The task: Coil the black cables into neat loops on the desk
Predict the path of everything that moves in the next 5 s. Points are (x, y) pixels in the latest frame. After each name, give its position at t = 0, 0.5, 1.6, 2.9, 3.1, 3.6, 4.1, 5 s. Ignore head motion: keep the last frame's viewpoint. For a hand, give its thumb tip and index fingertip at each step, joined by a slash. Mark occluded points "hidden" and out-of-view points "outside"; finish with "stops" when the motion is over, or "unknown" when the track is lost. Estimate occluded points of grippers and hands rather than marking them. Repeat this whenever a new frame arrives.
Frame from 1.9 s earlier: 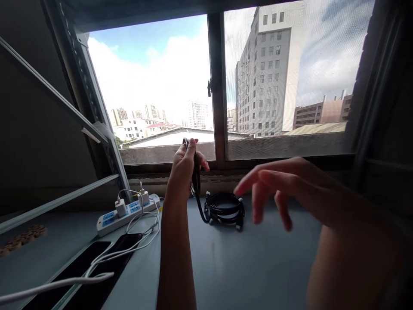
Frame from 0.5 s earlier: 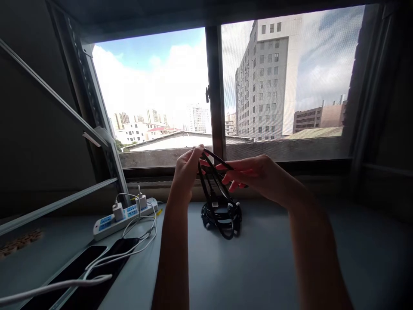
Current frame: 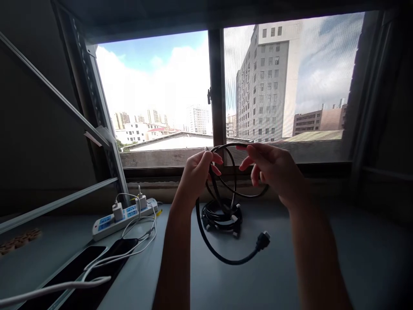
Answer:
black HDMI cable: (227, 188) (217, 191) (223, 180) (219, 184) (219, 183) (233, 178) (226, 162) (229, 182)
left hand: (212, 154)/(223, 163) (213, 143)/(224, 151) (207, 159)/(212, 163) (213, 152)/(227, 162) (213, 151)/(220, 141) (176, 154)/(177, 143) (167, 151)/(170, 142) (159, 144)/(168, 174)
right hand: (245, 147)/(238, 151) (224, 174)/(217, 172) (260, 139)/(258, 140) (215, 159)/(208, 162) (221, 150)/(216, 161) (294, 141)/(280, 141) (303, 136)/(300, 135) (254, 154)/(256, 131)

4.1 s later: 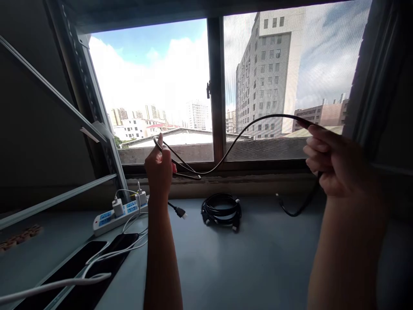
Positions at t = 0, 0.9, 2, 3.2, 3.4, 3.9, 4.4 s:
black HDMI cable: (226, 157) (229, 177) (244, 181) (255, 168) (248, 169) (235, 156) (256, 148)
left hand: (166, 147)/(168, 137) (156, 139)/(166, 169) (162, 145)/(168, 170) (236, 155)/(234, 161) (225, 151)/(221, 171) (214, 147)/(200, 168) (242, 162)/(246, 175)
right hand: (305, 130)/(301, 129) (254, 148)/(256, 125) (251, 145)/(244, 153) (268, 148)/(258, 148) (260, 146)/(256, 143) (252, 141)/(257, 158) (268, 140)/(287, 171)

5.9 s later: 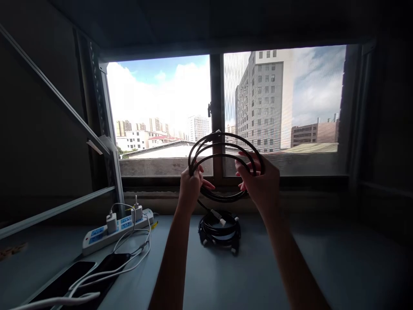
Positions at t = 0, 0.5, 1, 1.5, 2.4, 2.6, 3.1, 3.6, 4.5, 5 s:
black HDMI cable: (225, 167) (229, 174) (231, 180) (229, 187) (223, 191) (224, 191) (228, 191) (223, 189) (220, 204) (225, 218)
left hand: (201, 164)/(203, 171) (208, 165)/(210, 172) (221, 161)/(217, 176) (211, 159)/(210, 178) (232, 176)/(226, 165) (230, 172)/(225, 164) (217, 164)/(210, 180) (207, 158)/(195, 181) (211, 205)/(209, 204) (212, 218)/(207, 216)
right hand: (236, 163)/(242, 154) (237, 162)/(250, 136) (244, 159)/(245, 148) (241, 157)/(236, 155) (232, 164)/(227, 165) (231, 162)/(228, 167) (231, 170)/(238, 187) (233, 164)/(230, 155) (230, 192)/(228, 187) (232, 208)/(233, 207)

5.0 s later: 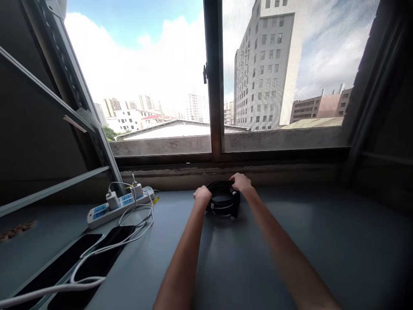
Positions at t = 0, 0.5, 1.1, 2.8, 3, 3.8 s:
left hand: (210, 192)/(205, 191) (212, 190)/(208, 188) (212, 188)/(208, 186) (196, 204)/(193, 202) (194, 201)/(192, 206) (194, 202)/(193, 206)
right hand: (230, 183)/(230, 182) (228, 189)/(230, 185) (226, 185)/(229, 184) (244, 188)/(245, 194) unknown

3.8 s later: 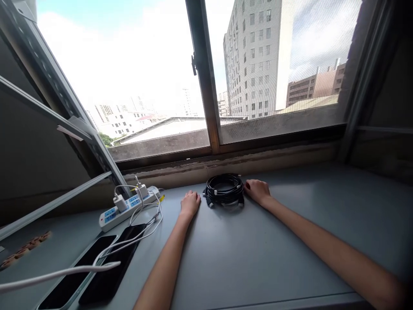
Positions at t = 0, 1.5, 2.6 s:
left hand: (198, 195)/(197, 199) (198, 195)/(197, 199) (227, 197)/(223, 193)
right hand: (244, 185)/(248, 188) (246, 179)/(250, 168) (248, 186)/(246, 188)

